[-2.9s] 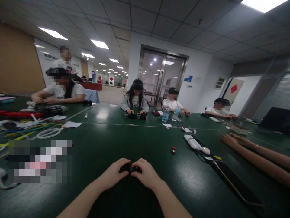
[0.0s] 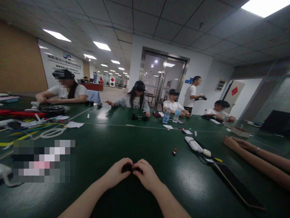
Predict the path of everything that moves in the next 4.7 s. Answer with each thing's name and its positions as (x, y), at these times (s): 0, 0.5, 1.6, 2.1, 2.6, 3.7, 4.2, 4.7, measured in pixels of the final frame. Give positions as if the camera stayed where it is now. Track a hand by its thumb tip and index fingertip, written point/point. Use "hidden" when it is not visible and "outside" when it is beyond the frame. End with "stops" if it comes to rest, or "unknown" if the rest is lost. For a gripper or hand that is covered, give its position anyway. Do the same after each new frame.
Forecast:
small black remote control: (129, 167) (133, 165) hidden (78, 151) stops
right hand: (135, 172)/(132, 169) (138, 168)/(136, 161) (146, 162)/(144, 159) stops

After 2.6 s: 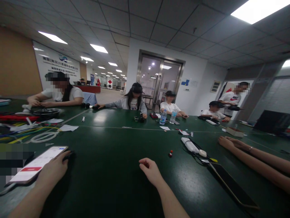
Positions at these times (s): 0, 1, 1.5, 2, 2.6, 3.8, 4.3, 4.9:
small black remote control: (70, 156) (69, 156) (69, 156) (68, 155) (124, 173) stops
right hand: (141, 165)/(139, 162) (141, 165)/(139, 162) (141, 165)/(139, 162) (141, 165)/(139, 162) (129, 185)/(129, 171) (151, 153)/(151, 151) stops

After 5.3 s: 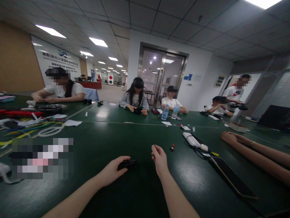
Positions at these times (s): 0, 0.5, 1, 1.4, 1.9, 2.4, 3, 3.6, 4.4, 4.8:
small black remote control: (127, 164) (126, 164) (126, 164) (126, 164) (126, 164) (130, 163) (78, 148) stops
small battery: (153, 156) (137, 159) (135, 164) hidden hidden hidden hidden hidden hidden hidden
left hand: (125, 170)/(129, 158) (126, 170)/(131, 159) (126, 170)/(130, 159) (127, 170)/(131, 160) (127, 170)/(131, 160) (127, 171)/(134, 167) (79, 149)/(80, 146) (77, 149)/(78, 144) stops
right hand: (153, 147)/(153, 146) (137, 161)/(136, 158) (133, 169)/(131, 165) (133, 169)/(131, 165) (133, 168)/(131, 165) (133, 170)/(133, 161) (143, 159)/(141, 156) stops

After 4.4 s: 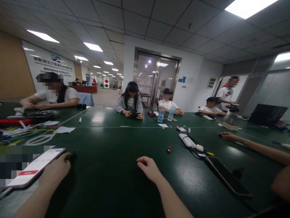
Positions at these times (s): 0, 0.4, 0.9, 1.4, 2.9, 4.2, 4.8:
small black remote control: (70, 156) (70, 157) (70, 156) (71, 156) (125, 171) stops
small battery: hidden hidden hidden hidden (153, 151) (154, 151) (144, 152)
left hand: (68, 157)/(68, 153) (68, 157)/(68, 154) (68, 157)/(69, 154) (69, 156)/(68, 154) (123, 178)/(127, 164) stops
right hand: (139, 164)/(137, 161) (139, 164)/(137, 161) (139, 164)/(137, 161) (139, 164)/(137, 161) (154, 148)/(154, 147) (156, 148)/(154, 150) (144, 154)/(144, 151)

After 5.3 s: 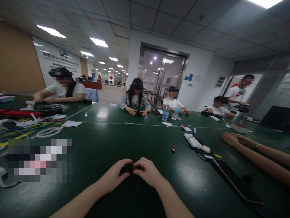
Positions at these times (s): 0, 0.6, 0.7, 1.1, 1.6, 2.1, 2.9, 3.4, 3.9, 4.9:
small black remote control: (128, 168) (128, 169) (128, 169) (128, 169) (128, 169) (127, 169) (128, 170) (102, 150) (74, 151) (73, 151)
left hand: (128, 175)/(132, 162) (128, 175)/(133, 165) (129, 175)/(133, 165) (129, 175)/(132, 165) (128, 175)/(132, 164) (128, 176)/(132, 164) (128, 176)/(133, 166) (98, 155)/(103, 151) (72, 152)/(74, 149) (72, 152)/(73, 149)
right hand: (135, 173)/(132, 169) (134, 174)/(131, 170) (134, 174)/(131, 170) (135, 172)/(132, 168) (135, 173)/(132, 169) (136, 171)/(134, 167) (134, 176)/(132, 171) (144, 161)/(142, 158) stops

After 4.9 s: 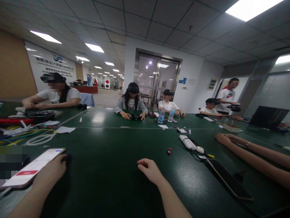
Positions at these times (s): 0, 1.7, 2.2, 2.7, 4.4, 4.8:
small black remote control: (66, 158) (67, 158) (66, 158) (66, 159) (82, 155) (127, 169)
right hand: (139, 166)/(137, 163) (139, 166)/(137, 163) (139, 166)/(137, 163) (139, 166)/(137, 163) (139, 167)/(137, 163) (133, 174)/(132, 165)

